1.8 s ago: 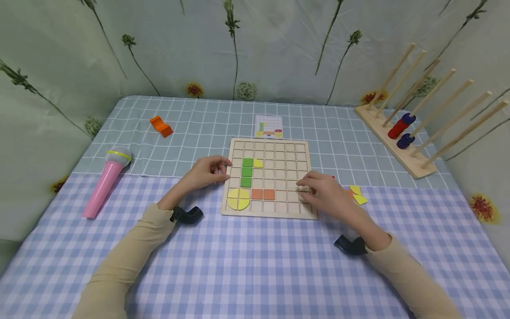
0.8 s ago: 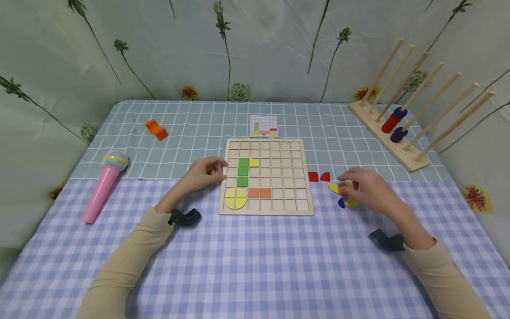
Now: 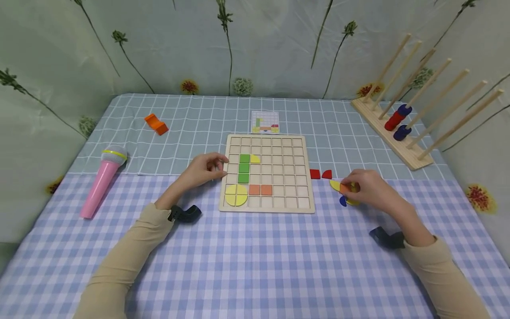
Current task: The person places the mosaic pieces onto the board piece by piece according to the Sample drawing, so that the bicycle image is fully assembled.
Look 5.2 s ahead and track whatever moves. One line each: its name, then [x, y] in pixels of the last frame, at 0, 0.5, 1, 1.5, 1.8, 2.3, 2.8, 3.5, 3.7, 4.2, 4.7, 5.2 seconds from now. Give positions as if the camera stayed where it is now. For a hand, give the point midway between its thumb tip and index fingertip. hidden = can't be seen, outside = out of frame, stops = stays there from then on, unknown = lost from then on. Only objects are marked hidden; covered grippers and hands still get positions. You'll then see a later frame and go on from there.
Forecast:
orange square tile: [347, 187] [335, 187] [315, 188] [292, 188] [287, 188] [283, 190] [278, 190] stops
right hand: [341, 191] [332, 190] [312, 191] [288, 190] [283, 190] [278, 192] [273, 191] [291, 180] [300, 177] [320, 173] [326, 173] [325, 175]

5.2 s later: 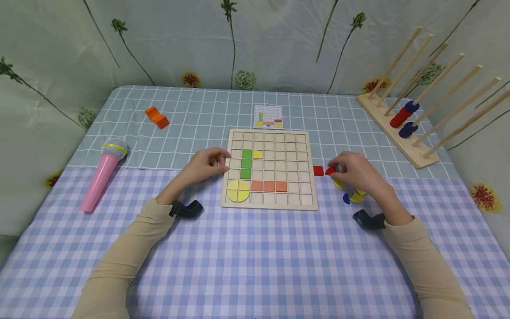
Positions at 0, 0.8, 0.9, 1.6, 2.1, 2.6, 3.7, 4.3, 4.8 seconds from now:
red quarter-circle tile: [330, 170] [326, 170] [323, 170] [298, 174] [293, 177] stops
right hand: [329, 172] [325, 172] [322, 172] [298, 175] [292, 178] [293, 178] [319, 169] [319, 173] [309, 178]

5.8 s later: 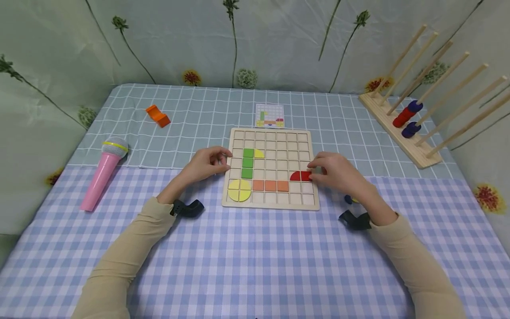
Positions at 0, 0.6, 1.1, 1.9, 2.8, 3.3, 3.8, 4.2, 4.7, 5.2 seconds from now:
yellow quarter-circle tile: [341, 185] [341, 185] [340, 183] [330, 186] [299, 194] stops
right hand: [308, 173] [330, 178] [337, 185] [328, 187] [298, 198] [293, 201] [297, 200] [310, 196] [340, 189] [360, 192]

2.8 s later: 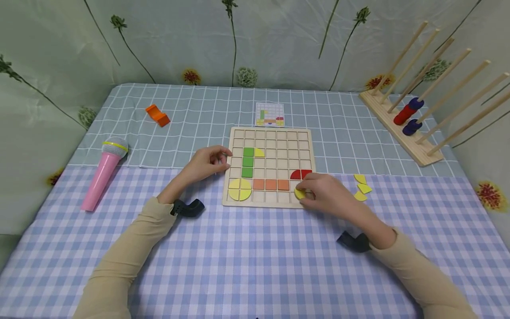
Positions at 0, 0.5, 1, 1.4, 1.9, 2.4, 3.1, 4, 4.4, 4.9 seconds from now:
yellow quarter-circle tile: [365, 189] [365, 189] [365, 189] [365, 189] [364, 188] [363, 187] [362, 188] [330, 185] [317, 186] [308, 185]
right hand: [299, 196] [293, 200] [297, 199] [311, 195] [341, 188] [361, 190] [359, 192] [327, 188] [314, 189] [306, 189]

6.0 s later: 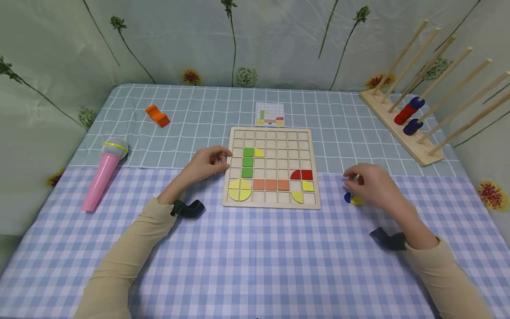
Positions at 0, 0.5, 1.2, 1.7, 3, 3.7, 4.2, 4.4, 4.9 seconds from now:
yellow quarter-circle tile: [360, 180] [361, 177] [360, 178] [349, 180] [309, 197] stops
right hand: [344, 182] [358, 178] [358, 179] [347, 182] [309, 204] [310, 205] [310, 201] [314, 198] [349, 197]

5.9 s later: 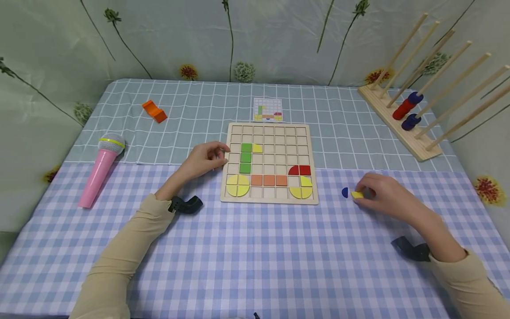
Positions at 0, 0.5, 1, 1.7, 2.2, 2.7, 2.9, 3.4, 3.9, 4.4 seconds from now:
yellow quarter-circle tile: [357, 195] [361, 197] [358, 195] [339, 185] [317, 182] [301, 181] [297, 180] stops
right hand: [356, 199] [361, 200] [359, 199] [340, 187] [318, 184] [301, 183] [298, 183] [295, 185] [295, 184] [315, 181]

